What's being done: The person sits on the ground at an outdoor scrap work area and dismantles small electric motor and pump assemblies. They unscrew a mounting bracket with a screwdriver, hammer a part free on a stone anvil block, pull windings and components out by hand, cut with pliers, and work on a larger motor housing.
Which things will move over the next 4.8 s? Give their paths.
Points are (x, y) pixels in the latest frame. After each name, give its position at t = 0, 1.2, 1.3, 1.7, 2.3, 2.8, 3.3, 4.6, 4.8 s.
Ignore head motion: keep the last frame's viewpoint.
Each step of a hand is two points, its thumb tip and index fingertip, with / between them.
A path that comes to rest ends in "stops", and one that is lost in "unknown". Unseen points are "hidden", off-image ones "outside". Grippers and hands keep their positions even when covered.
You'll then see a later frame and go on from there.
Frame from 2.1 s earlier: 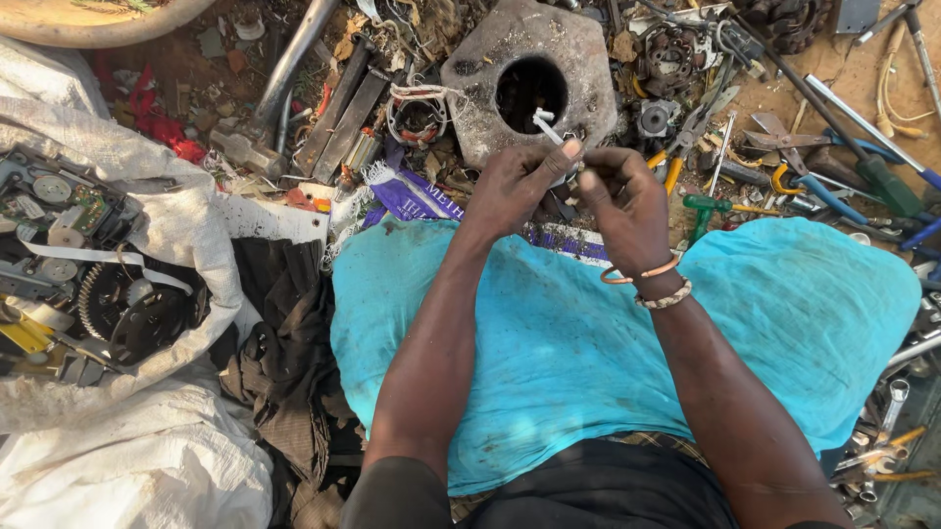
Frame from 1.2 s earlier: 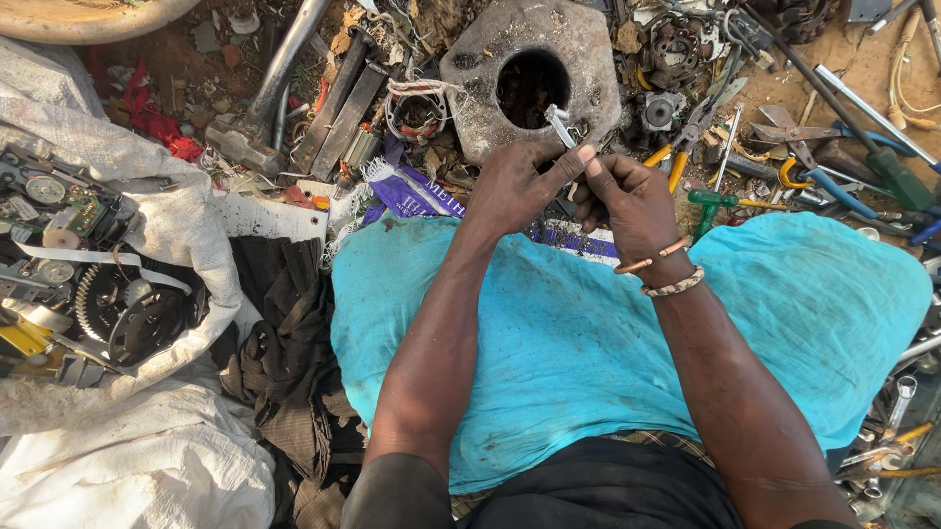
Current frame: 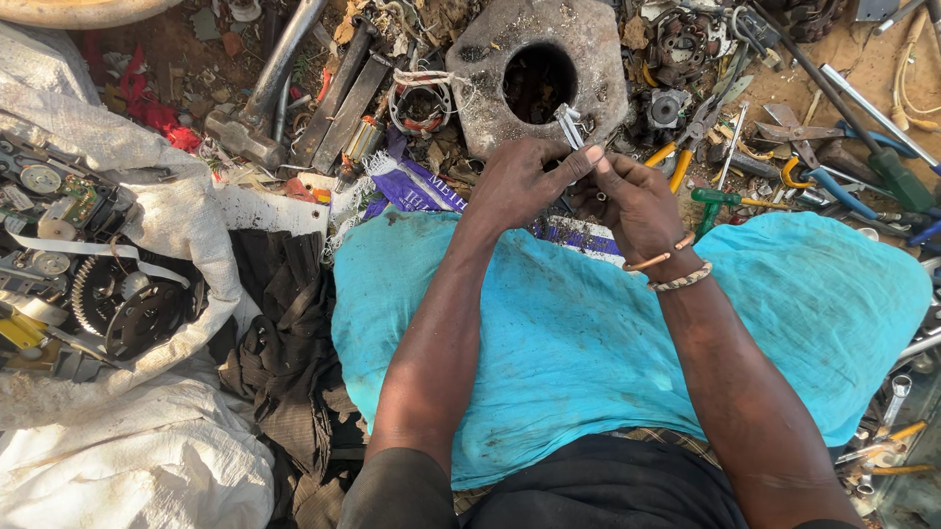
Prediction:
small motor with silver bracket: (576, 147) (629, 60) (625, 66) (666, 85) outside outside outside outside outside
steel hammer with metal handle: (272, 76) (272, 76) (272, 76) (272, 76) (272, 76) (272, 76) (272, 76) outside outside
left hand: (600, 154)/(572, 174) (600, 12)/(663, 64) (621, 2)/(620, 76) (694, 143)/(674, 88) outside outside outside outside outside
right hand: (588, 136)/(563, 138) (752, 129)/(756, 97) (767, 126)/(777, 98) (902, 140)/(904, 128) outside outside unknown

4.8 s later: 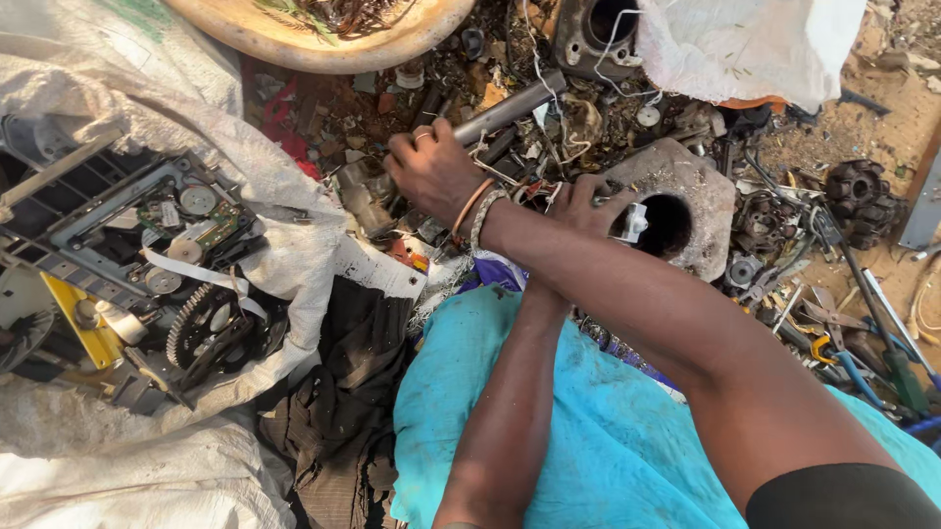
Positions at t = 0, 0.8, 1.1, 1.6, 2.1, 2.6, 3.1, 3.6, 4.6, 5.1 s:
small motor with silver bracket: (629, 223) (641, 267) (645, 282) (652, 284) (655, 279) (649, 275) (643, 251) (663, 211) (700, 197) (711, 221)
steel hammer with metal handle: (429, 150) (679, 379) (752, 376) (791, 365) (790, 375) (735, 371) (744, 442) (776, 427) (776, 427) (750, 403)
left hand: (628, 242)/(631, 190) (623, 273)/(616, 240) (626, 300)/(633, 257) (638, 312)/(641, 260) (634, 305)/(643, 260) (630, 305)/(639, 253) (658, 276)/(618, 231) (689, 235)/(633, 195) (727, 215)/(671, 172) (715, 242)/(688, 196)
right hand: (388, 179)/(381, 159) (703, 473)/(726, 419) (743, 434)/(748, 391) (756, 396)/(784, 355) (757, 389)/(778, 349) (703, 369)/(726, 336) (717, 411)/(697, 406) (782, 278)/(812, 254) outside (715, 400)/(753, 366)

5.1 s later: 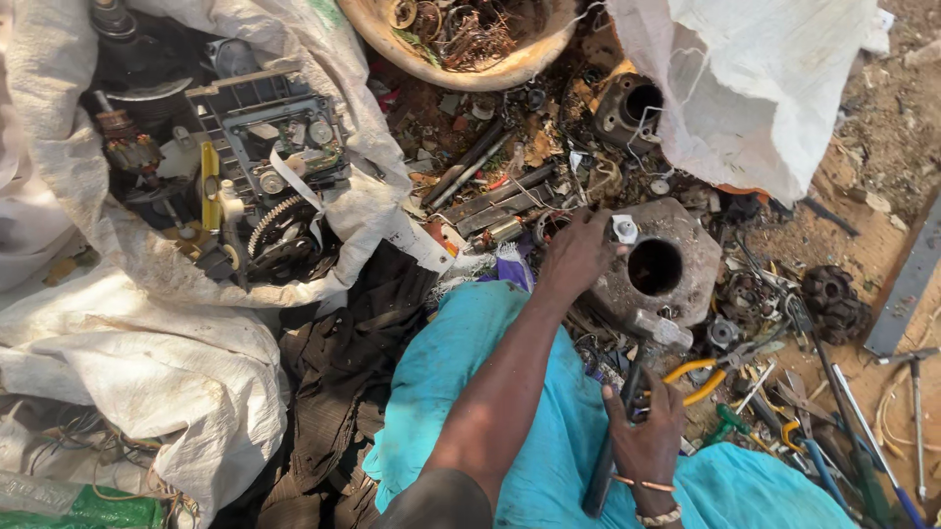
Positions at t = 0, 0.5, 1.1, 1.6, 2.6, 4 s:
small motor with silver bracket: (622, 231) (603, 300) (608, 292) (613, 287) (622, 285) (637, 284)
steel hammer with metal handle: (632, 389) (644, 424) (674, 357) (767, 364) outside (722, 347)
left hand: (622, 246)/(609, 210) (602, 323)/(601, 279) (596, 314)/(602, 271) (600, 314)/(606, 267) (616, 306)/(618, 259) (625, 306)/(629, 259)
right hand: (608, 389)/(645, 368) (613, 429)/(616, 430) (656, 386)/(692, 361) (705, 385)/(745, 368) (867, 428)/(881, 401) (711, 376)/(707, 367)

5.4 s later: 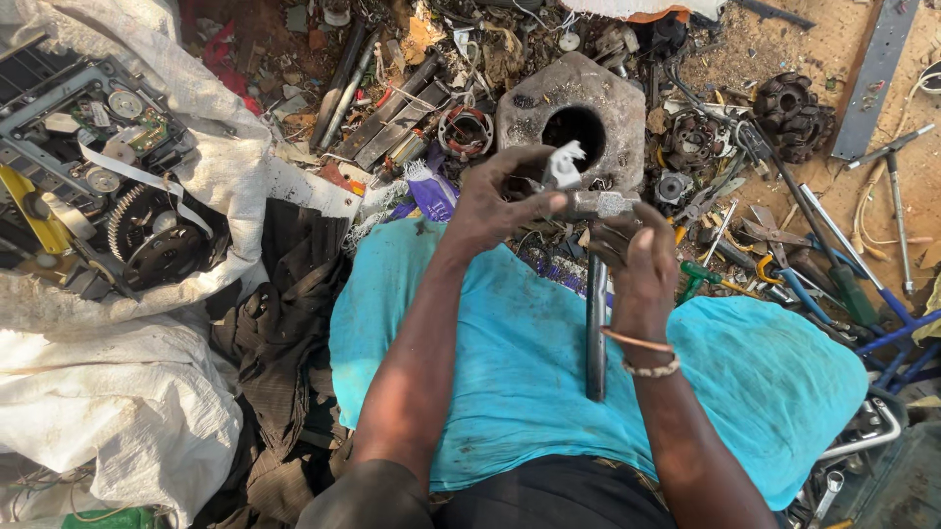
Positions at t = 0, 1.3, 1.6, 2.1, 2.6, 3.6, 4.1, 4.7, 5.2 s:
small motor with silver bracket: (556, 170) hidden (193, 121) hidden hidden hidden hidden hidden hidden
laminated motor stator core: (466, 134) (466, 134) (466, 134) (466, 134) (464, 141) (599, 184) (543, 174) (570, 180) (560, 156)
left hand: (556, 206)/(545, 147) (528, 154)/(522, 140) (228, 102)/(186, 68) (402, 174)/(355, 136) (488, 170)/(491, 159) (581, 169)/(593, 171) (533, 151)/(541, 135) (562, 149)/(580, 126) (549, 135)/(564, 99)
right hand: (645, 242)/(627, 221) (660, 302)/(640, 291) (660, 319)/(649, 311) (621, 344)/(634, 328) (667, 391)/(669, 378) (614, 181)/(604, 152) (559, 186)/(574, 143) (616, 174)/(597, 140) (591, 160)/(567, 150)

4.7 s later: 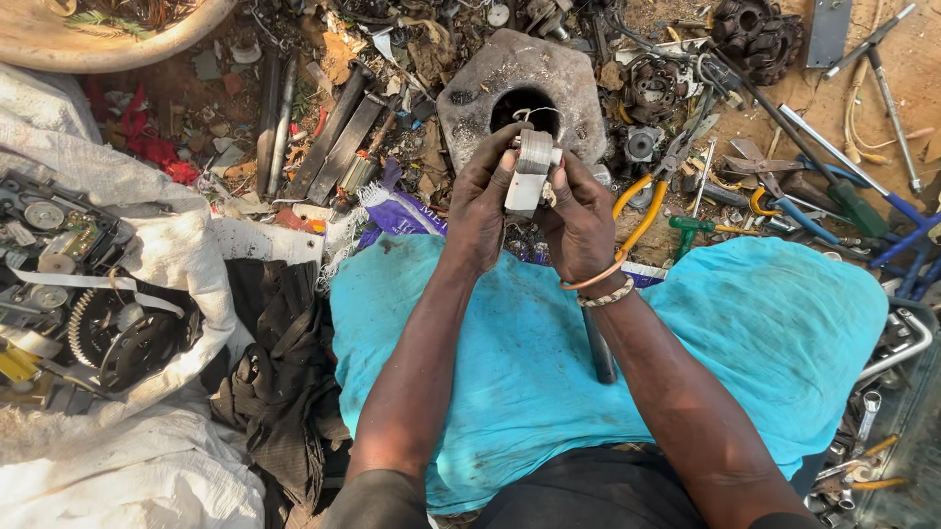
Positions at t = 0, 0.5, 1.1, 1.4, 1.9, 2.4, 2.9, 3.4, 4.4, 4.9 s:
laminated motor stator core: (531, 170) (514, 151) (394, 140) (414, 130) (404, 136) (399, 140) (407, 121) (407, 104) (397, 87) (382, 90)
copper winding with white insulation: hidden hidden (607, 131) (636, 159) (573, 209) (631, 164) (612, 90) (611, 63) (606, 97) (522, 152)
left hand: (510, 156)/(523, 128) (491, 152)/(501, 110) (357, 116)/(382, 110) (350, 114)/(403, 103) (344, 106)/(358, 95) (367, 108)/(369, 110) (393, 79)/(389, 83) (397, 57)/(388, 58) (391, 52)/(383, 53) (371, 62)/(368, 64)
right hand: (560, 171)/(540, 139) (537, 161)/(515, 154) (636, 138)/(603, 120) (655, 168)/(630, 148) (595, 240)/(580, 208) (643, 152)/(649, 143) (602, 90)/(610, 82) (594, 78)/(602, 58) (602, 100)/(591, 90) (586, 147)/(562, 121)

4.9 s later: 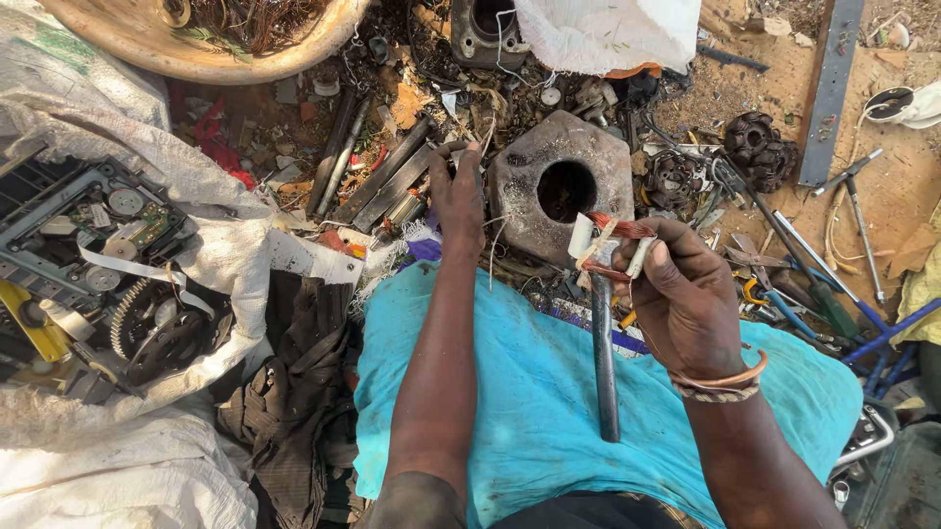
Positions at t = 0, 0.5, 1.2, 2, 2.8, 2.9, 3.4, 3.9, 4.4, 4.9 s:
laminated motor stator core: (462, 165) (462, 161) (467, 152) (474, 144) (473, 143) (469, 147) (466, 146) (451, 150) stops
copper winding with white insulation: (609, 247) (651, 177) (638, 156) (648, 170) (638, 146) (646, 155) (660, 192) (603, 230) (596, 226) (591, 229)
left hand: (474, 149)/(466, 148) (476, 143)/(464, 139) (485, 137)/(472, 134) (493, 133)/(476, 132) (492, 129)/(473, 128) (488, 127)/(470, 128) (484, 134)/(464, 130) (465, 133)/(453, 130) stops
right hand: (660, 253)/(641, 231) (639, 185)/(645, 166) (634, 157)/(632, 149) (631, 167)/(633, 159) (636, 158)/(633, 152) (632, 165)/(634, 156) (649, 190)/(644, 180) (652, 232)/(635, 212) (638, 240)/(634, 215) (631, 237)/(624, 217)

